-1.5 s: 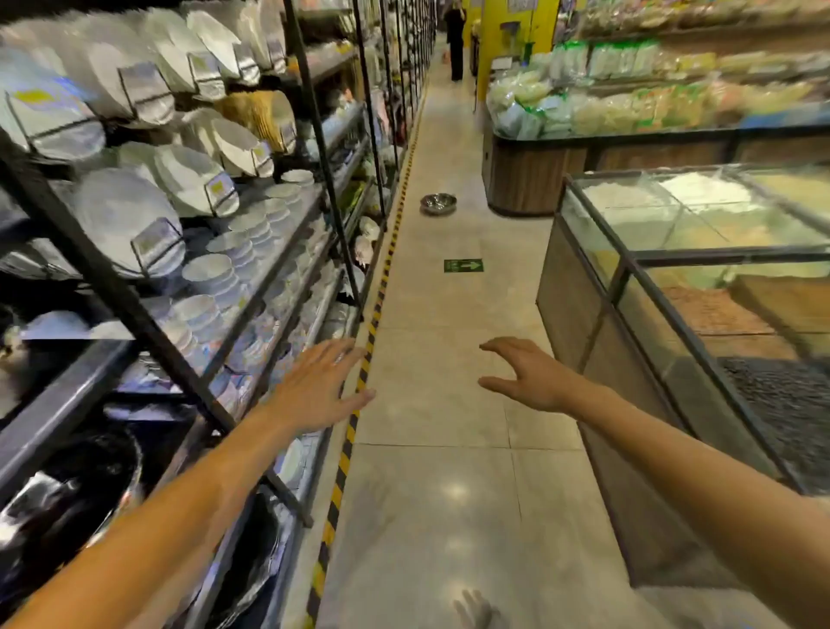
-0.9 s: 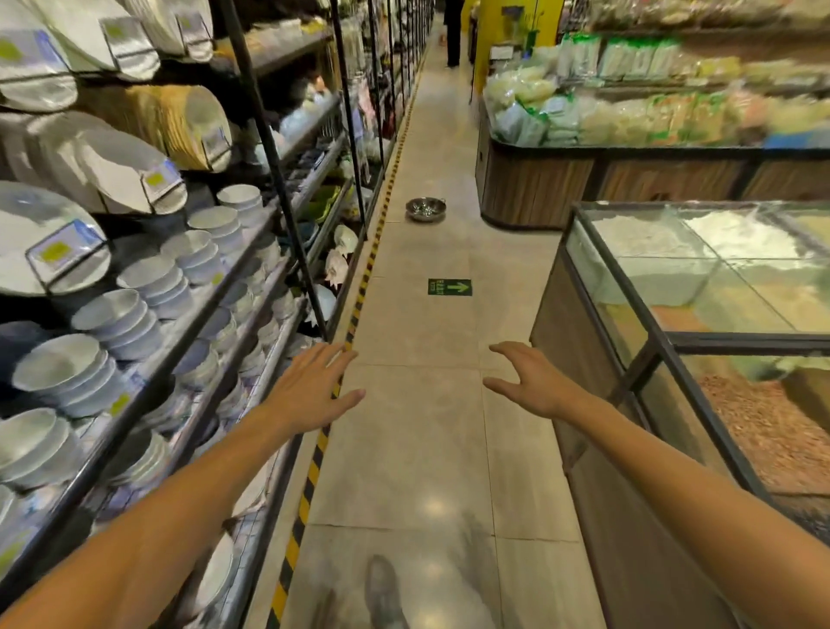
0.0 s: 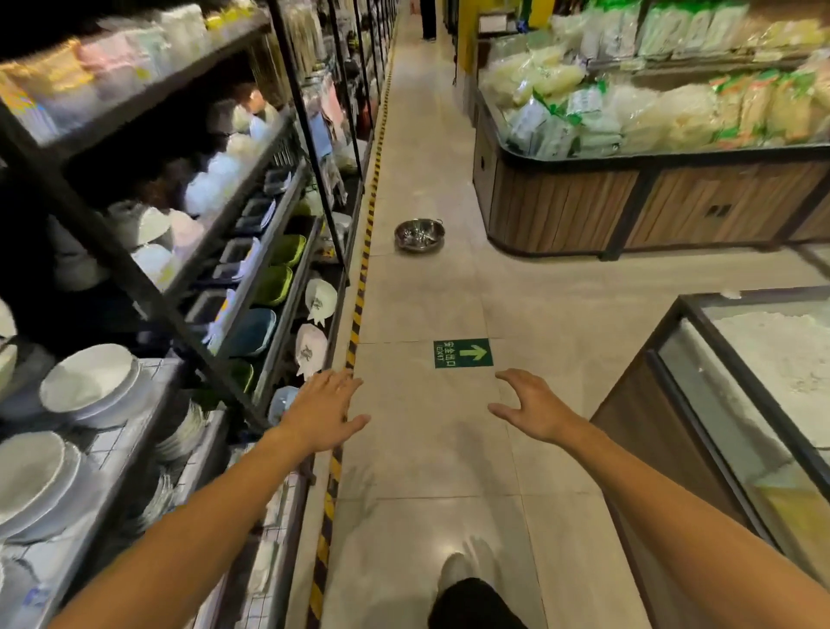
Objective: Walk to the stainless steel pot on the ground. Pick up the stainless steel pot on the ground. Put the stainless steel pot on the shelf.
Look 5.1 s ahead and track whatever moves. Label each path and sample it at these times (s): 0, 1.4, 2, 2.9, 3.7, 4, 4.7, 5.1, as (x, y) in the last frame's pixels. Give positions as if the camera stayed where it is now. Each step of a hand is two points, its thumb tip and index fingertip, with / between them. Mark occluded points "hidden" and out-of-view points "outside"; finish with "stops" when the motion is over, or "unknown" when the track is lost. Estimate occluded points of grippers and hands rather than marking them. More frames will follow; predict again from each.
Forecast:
divided stainless steel pot: (419, 235) (419, 235) (419, 235) (417, 233) (408, 189) (396, 136) (382, 113) (389, 134)
left hand: (370, 405)/(361, 368) (405, 149)/(395, 149) (392, 150)/(384, 155) (409, 242)/(395, 243) (391, 199)/(379, 195) (375, 143)/(363, 137) (375, 119)/(357, 111) (405, 139)/(389, 141)
right hand: (489, 400)/(498, 370) (459, 136)/(461, 135) (436, 139)/(438, 141) (434, 225)/(437, 219) (425, 176)/(427, 171) (417, 125)/(418, 118) (397, 101)/(385, 93) (386, 117)/(364, 112)

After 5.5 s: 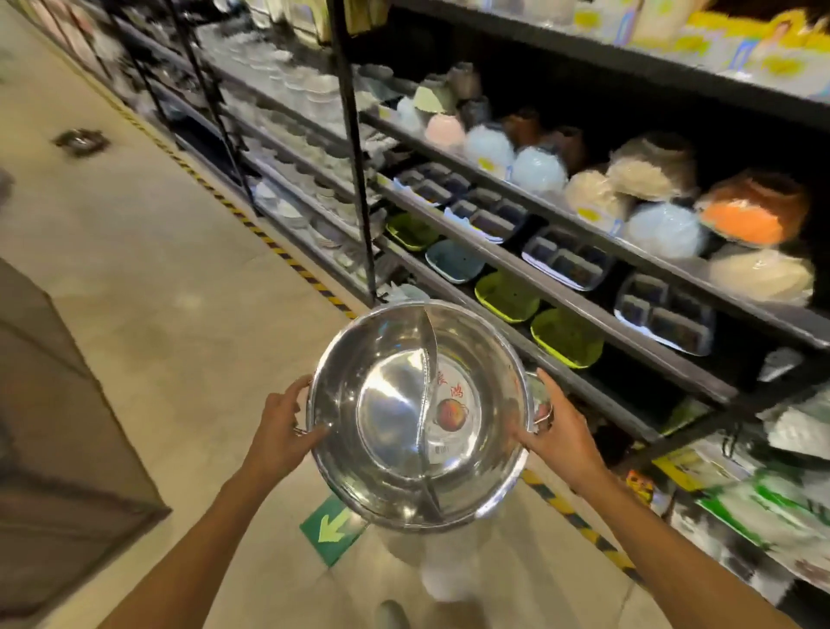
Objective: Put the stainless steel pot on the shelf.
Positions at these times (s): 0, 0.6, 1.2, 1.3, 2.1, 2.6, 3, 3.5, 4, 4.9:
divided stainless steel pot: (419, 415) (278, 275) (152, 186) (123, 165) (53, 96) (39, 73) (54, 63) (76, 60) (133, 118) (196, 144)
left hand: (338, 425)/(316, 378) (216, 305)/(184, 277) (113, 230)/(76, 215) (81, 205)/(45, 191) (10, 113)/outside (6, 92)/outside (22, 74)/(14, 66) (50, 65)/(48, 59) (112, 122)/(115, 114) (177, 141)/(178, 133)
right hand: (506, 427)/(537, 368) (347, 273)/(358, 234) (205, 170)/(204, 140) (170, 146)/(172, 123) (102, 96)/(107, 81) (82, 77)/(90, 63) (95, 72)/(110, 59) (112, 72)/(131, 65) (162, 136)/(174, 126) (218, 147)/(231, 143)

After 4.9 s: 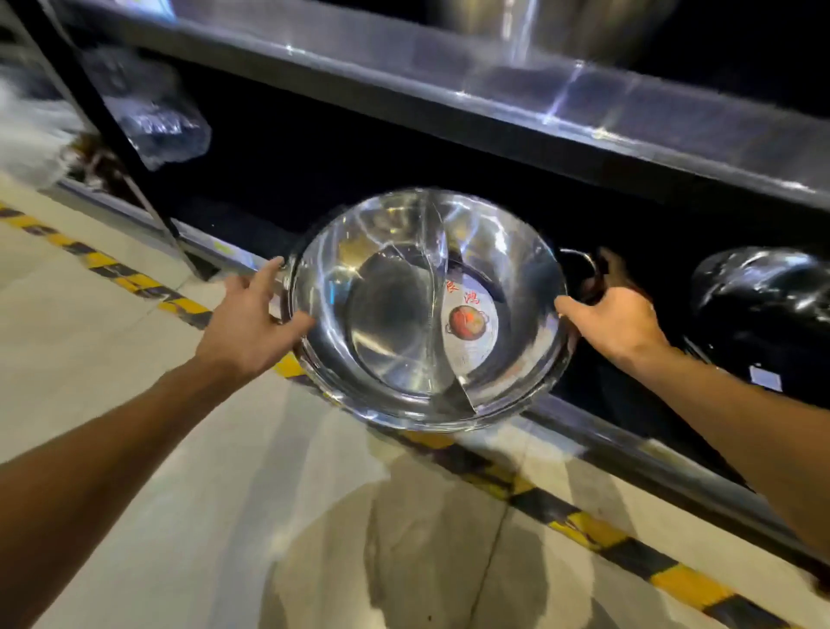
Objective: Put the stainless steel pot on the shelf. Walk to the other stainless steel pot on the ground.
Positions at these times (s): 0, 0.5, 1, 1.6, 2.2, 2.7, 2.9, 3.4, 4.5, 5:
divided stainless steel pot: (431, 309) (443, 286) (475, 265) (491, 271) (491, 266) (505, 265) (509, 264) (483, 264) stops
left hand: (309, 312)/(281, 258) (329, 284)/(291, 236) (392, 290)/(336, 235) (415, 289)/(366, 247) (428, 308)/(415, 272) (431, 303)/(432, 278) (447, 310)/(438, 270) (457, 324)/(439, 280) unknown
right hand: (555, 293)/(598, 254) (549, 314)/(563, 294) (560, 337)/(563, 320) (561, 322)/(573, 315) (561, 324)/(589, 302) (560, 343)/(587, 313) (559, 338)/(598, 302) (541, 336)/(568, 294) unknown

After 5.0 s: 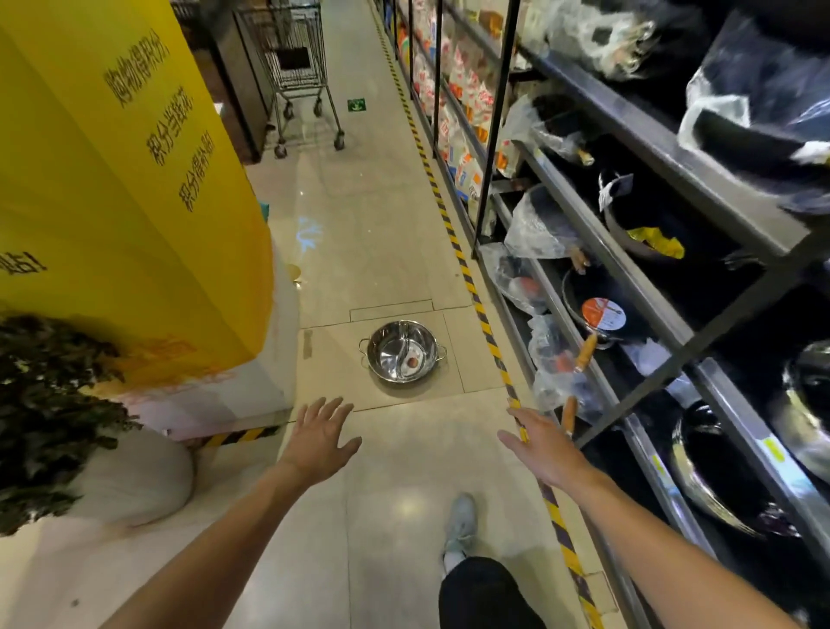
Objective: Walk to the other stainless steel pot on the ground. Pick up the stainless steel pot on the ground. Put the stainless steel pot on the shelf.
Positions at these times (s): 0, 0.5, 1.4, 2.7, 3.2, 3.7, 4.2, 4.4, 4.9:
divided stainless steel pot: (402, 353) (402, 353) (402, 353) (391, 205) (405, 243) (454, 423) outside outside (586, 589)
left hand: (361, 427)/(349, 395) (358, 298)/(346, 281) (366, 330)/(360, 320) (346, 194)/(332, 176) (358, 232)/(354, 194) (421, 356)/(454, 315) (478, 533)/(533, 485) (503, 571)/(557, 513) (530, 503)/(543, 459)
right hand: (499, 424)/(506, 404) (465, 284)/(470, 279) (428, 340)/(441, 333) (436, 228)/(467, 214) (455, 286)/(500, 266) (479, 528)/(563, 579) outside outside outside

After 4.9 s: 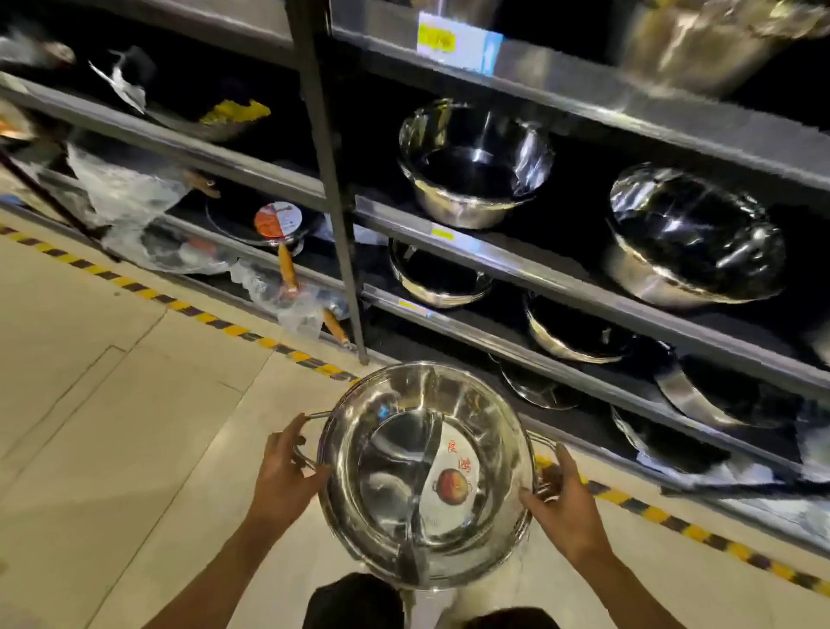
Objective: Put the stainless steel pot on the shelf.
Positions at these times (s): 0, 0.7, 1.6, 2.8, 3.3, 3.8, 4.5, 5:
divided stainless steel pot: (425, 475) (401, 403) (422, 352) (429, 333) (429, 334) (429, 326) stops
left hand: (332, 468)/(308, 417) (354, 409)/(335, 395) (382, 373)/(362, 359) (399, 351)/(378, 336) (400, 356)/(384, 343) (410, 356)/(399, 339) (428, 368)/(426, 349) (481, 398)/(487, 377)
right hand: (518, 493)/(554, 443) (449, 393)/(461, 369) (468, 351)/(484, 337) (456, 355)/(480, 336) (461, 355)/(474, 346) (450, 368)/(458, 348) (450, 370)/(455, 347) (538, 404)/(553, 388)

